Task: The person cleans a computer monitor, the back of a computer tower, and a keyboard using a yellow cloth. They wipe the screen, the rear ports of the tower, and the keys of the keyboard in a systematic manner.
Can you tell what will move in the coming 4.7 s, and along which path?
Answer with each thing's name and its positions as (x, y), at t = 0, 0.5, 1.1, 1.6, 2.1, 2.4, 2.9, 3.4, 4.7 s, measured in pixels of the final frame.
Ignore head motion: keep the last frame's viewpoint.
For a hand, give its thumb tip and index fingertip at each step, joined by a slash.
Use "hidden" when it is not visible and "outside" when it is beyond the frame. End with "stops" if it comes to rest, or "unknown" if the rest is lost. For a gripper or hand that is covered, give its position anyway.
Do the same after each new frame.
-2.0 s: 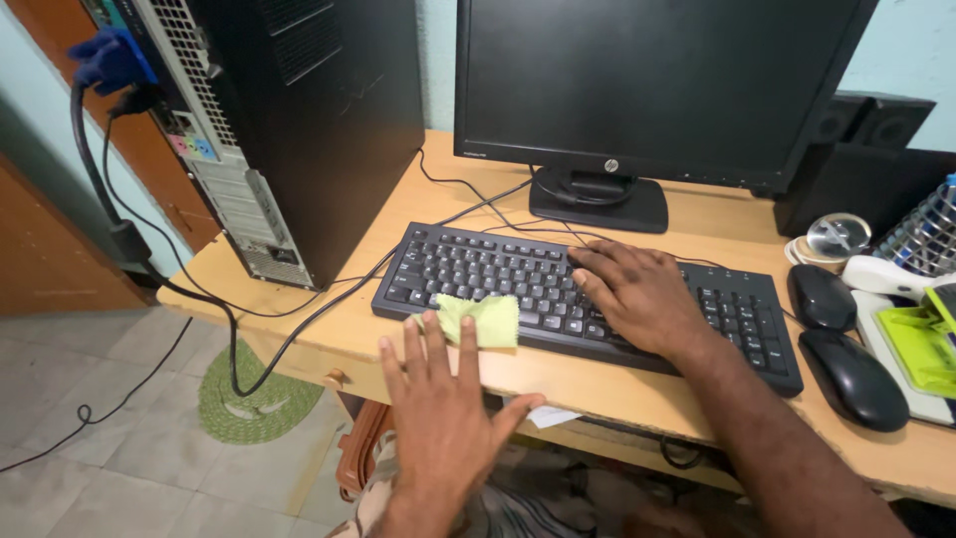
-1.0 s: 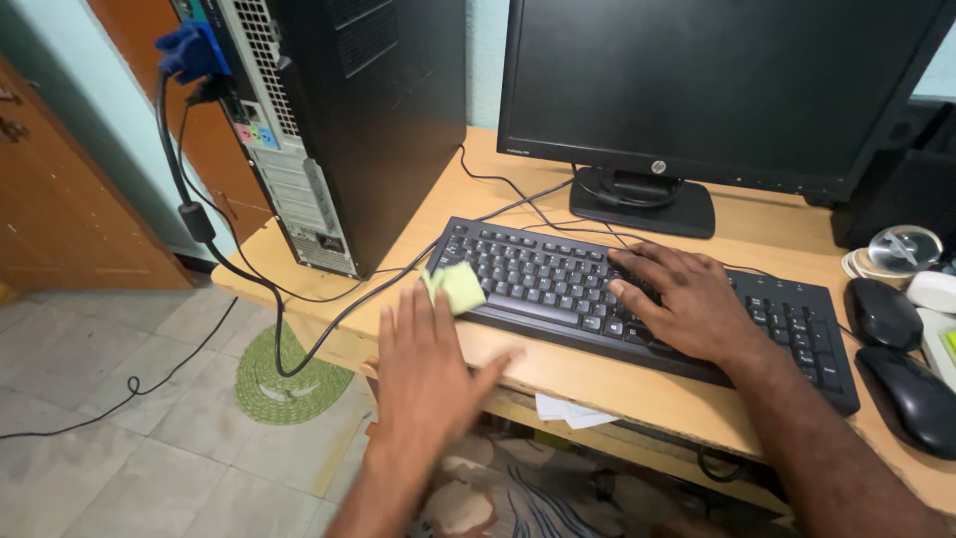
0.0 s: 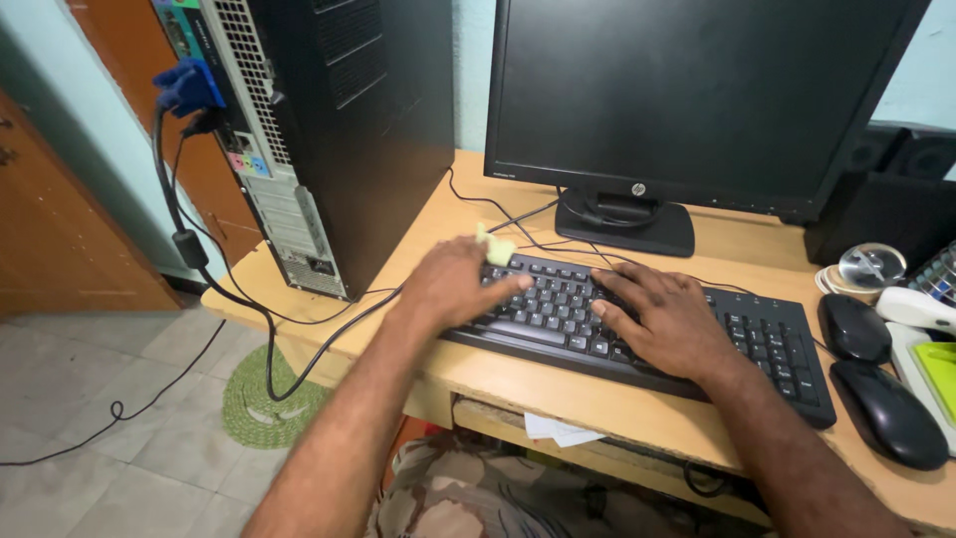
yellow cloth: (496, 248) (521, 252) (561, 280) (572, 306) (577, 316) (596, 324) (574, 312) (552, 282) (717, 115)
left hand: (527, 284)/(476, 254) (557, 309)/(500, 281) (557, 335)/(561, 285) (545, 329)/(570, 294) (542, 321)/(540, 310) (574, 334)/(572, 266) (560, 298)/(538, 288) (500, 255)/(503, 236) (573, 173)/(604, 181)
right hand: (597, 309)/(599, 271) (599, 311)/(600, 273) (599, 314)/(601, 269) (592, 325)/(596, 290) (606, 317)/(599, 307) (604, 316)/(586, 309) (609, 301)/(607, 276) (516, 343)/(534, 284) (695, 183)/(679, 140)

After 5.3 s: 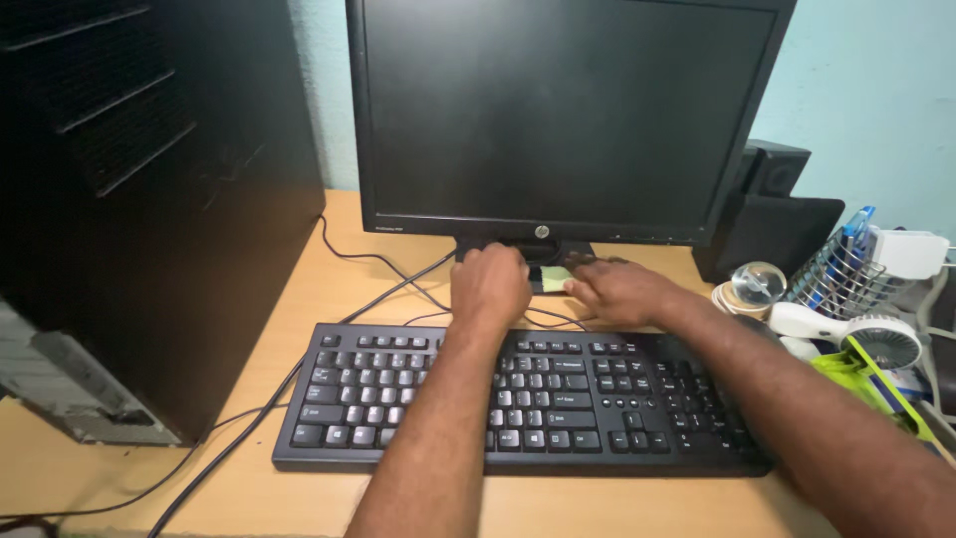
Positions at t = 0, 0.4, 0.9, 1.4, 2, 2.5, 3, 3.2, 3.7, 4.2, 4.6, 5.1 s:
yellow cloth: (556, 278) (567, 272) (545, 251) (543, 251) (562, 271) (482, 254) (469, 245) (457, 243) (577, 251) (593, 247) (595, 250) (595, 264)
left hand: (518, 272)/(515, 268) (508, 270)/(513, 267) (507, 263)/(512, 258) (508, 257)/(509, 259) (475, 260)/(471, 255) (451, 258)/(446, 255) (455, 258)/(447, 260) (453, 248)/(447, 258) (469, 275)/(474, 264) (473, 280)/(476, 275) (487, 280)/(468, 264) (474, 285)/(469, 274)
right hand: (570, 286)/(576, 276) (565, 302)/(553, 281) (513, 292)/(514, 285) (536, 291)/(531, 272) (574, 298)/(550, 276) (468, 287)/(463, 263) (449, 308)/(453, 278) (444, 301)/(450, 252) (562, 279)/(560, 267) (557, 266)/(569, 269) (590, 281)/(588, 262) (600, 299)/(593, 269)

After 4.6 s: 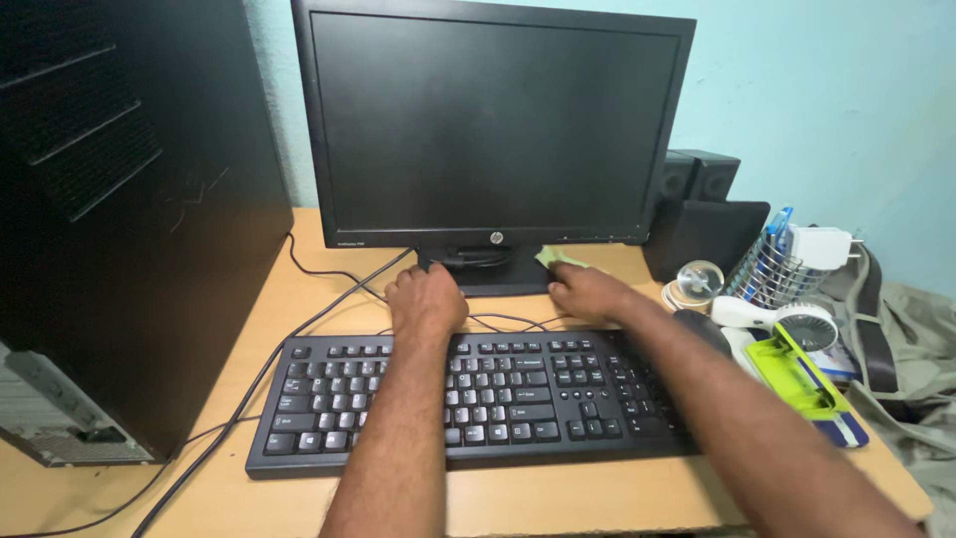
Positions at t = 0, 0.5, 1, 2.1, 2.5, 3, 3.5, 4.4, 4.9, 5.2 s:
yellow cloth: (557, 259) (557, 272) (505, 289) (482, 243) (472, 239) (528, 181) (477, 228) (413, 216) (395, 221) (534, 231)
left hand: (456, 292)/(436, 277) (443, 297)/(438, 287) (451, 296)/(441, 292) (462, 229)/(469, 236) (470, 230)/(476, 236) (445, 230)/(441, 228) (298, 248)/(329, 234) (286, 257)/(326, 226) (278, 248)/(325, 226) (433, 225)/(433, 197)
right hand: (554, 288)/(551, 271) (563, 305)/(556, 277) (511, 317)/(500, 299) (500, 218)/(493, 209) (474, 251)/(483, 230) (542, 220)/(532, 183) (494, 292)/(472, 236) (446, 279)/(417, 231) (426, 278)/(406, 230) (553, 262)/(540, 230)

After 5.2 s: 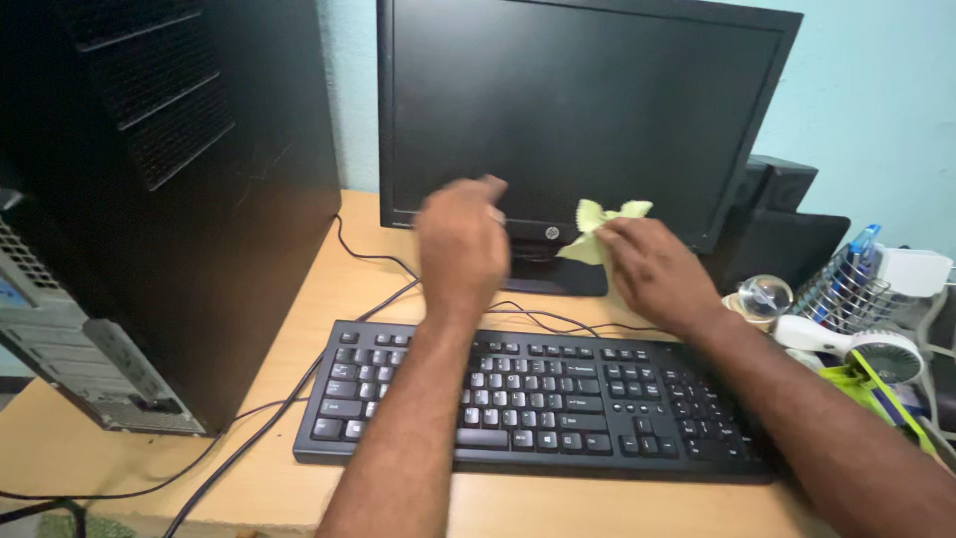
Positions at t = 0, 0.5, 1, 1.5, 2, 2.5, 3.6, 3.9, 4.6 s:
yellow cloth: (596, 229) (554, 220) (638, 224) (628, 231) (685, 223) (683, 240) (638, 238) (702, 234) (642, 237)
left hand: (492, 215)/(494, 185) (539, 265)/(540, 218) (544, 265)/(544, 214) stops
right hand: (614, 263)/(603, 228) (567, 253)/(557, 223) (646, 246)/(644, 230) (653, 246)/(649, 228) (679, 239)/(725, 211) (696, 232)/(707, 218) (651, 244)/(649, 232) (704, 234)/(717, 224) (659, 236)/(661, 232)

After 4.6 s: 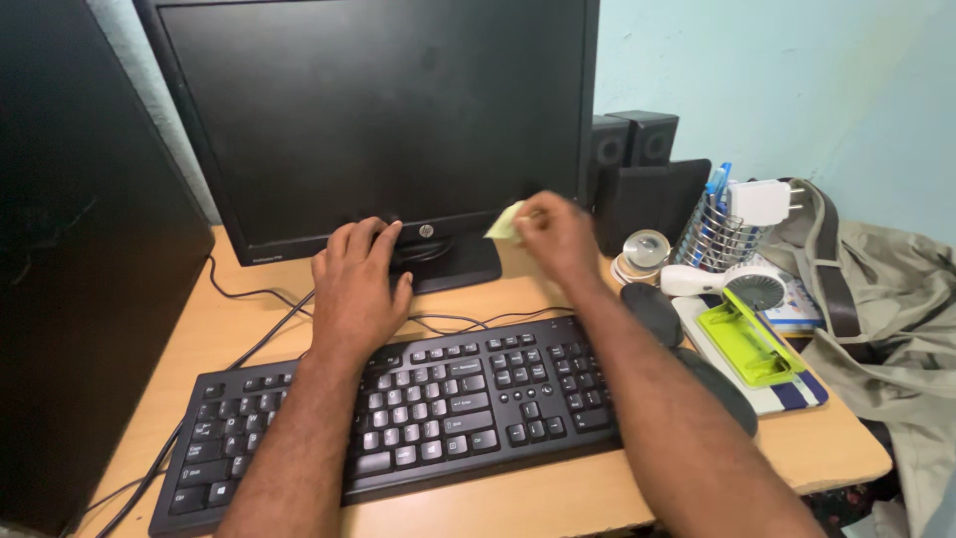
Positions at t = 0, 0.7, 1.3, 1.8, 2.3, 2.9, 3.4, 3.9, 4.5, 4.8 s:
yellow cloth: (508, 224) (576, 198) (572, 201) (536, 217) (521, 217) (527, 129) (536, 12) (419, 134) (210, 3) outside
left hand: (407, 278)/(393, 223) (406, 278)/(392, 223) (400, 261)/(392, 254) (411, 241)/(415, 226) (411, 257)/(417, 242) (399, 251)/(401, 238) (414, 251)/(406, 236) (412, 252)/(404, 238) (430, 262)/(406, 234) (427, 258)/(405, 231)
right hand: (523, 220)/(524, 216) (585, 201)/(590, 191) (572, 202)/(582, 196) (532, 220)/(532, 207) (523, 219)/(519, 206) (536, 106)/(546, 111) (467, 118)/(490, 41) (443, 214)/(413, 147) (227, 86)/outside (385, 92)/outside

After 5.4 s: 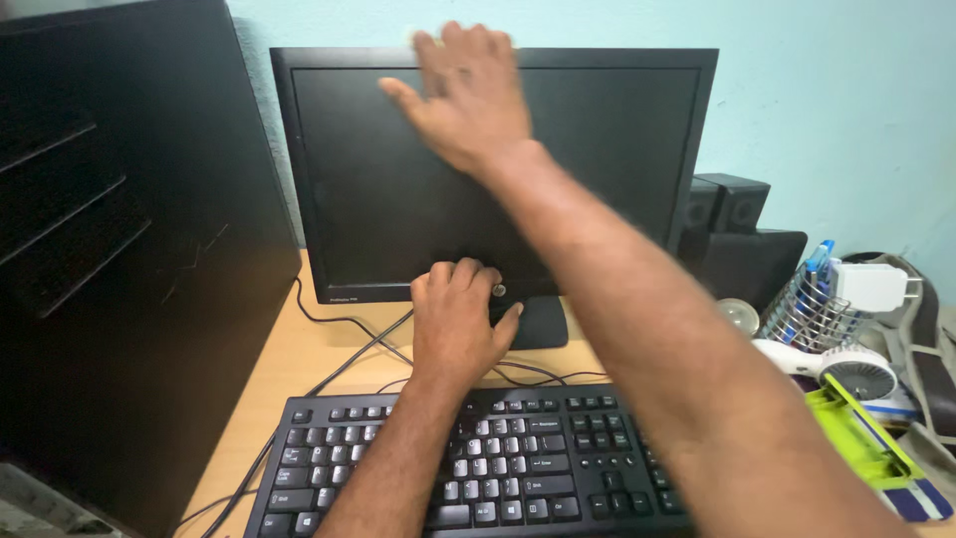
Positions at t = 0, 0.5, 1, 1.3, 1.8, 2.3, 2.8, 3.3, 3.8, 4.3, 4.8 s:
yellow cloth: (423, 40) (594, 46) (678, 166) (720, 44) (692, 93) (669, 231) (662, 262) (677, 182) (674, 247) (492, 262) (468, 279)
left hand: (518, 308)/(497, 276) (517, 308)/(497, 279) (510, 304)/(498, 286) (516, 308)/(501, 284) (517, 315)/(500, 286) (519, 316)/(501, 283) (521, 317)/(503, 283) (515, 316)/(499, 277) (513, 310)/(497, 288) (500, 285)/(467, 248) (420, 258)/(415, 258)
right hand: (391, 87)/(424, 35) (573, 85)/(609, 38) (617, 249)/(667, 180) (653, 106)/(713, 47) (701, 88)/(711, 72) (676, 225)/(669, 230) (668, 262)/(670, 251) (681, 170)/(679, 178) (687, 223)/(687, 209) (523, 279)/(503, 213) (509, 310)/(470, 257)

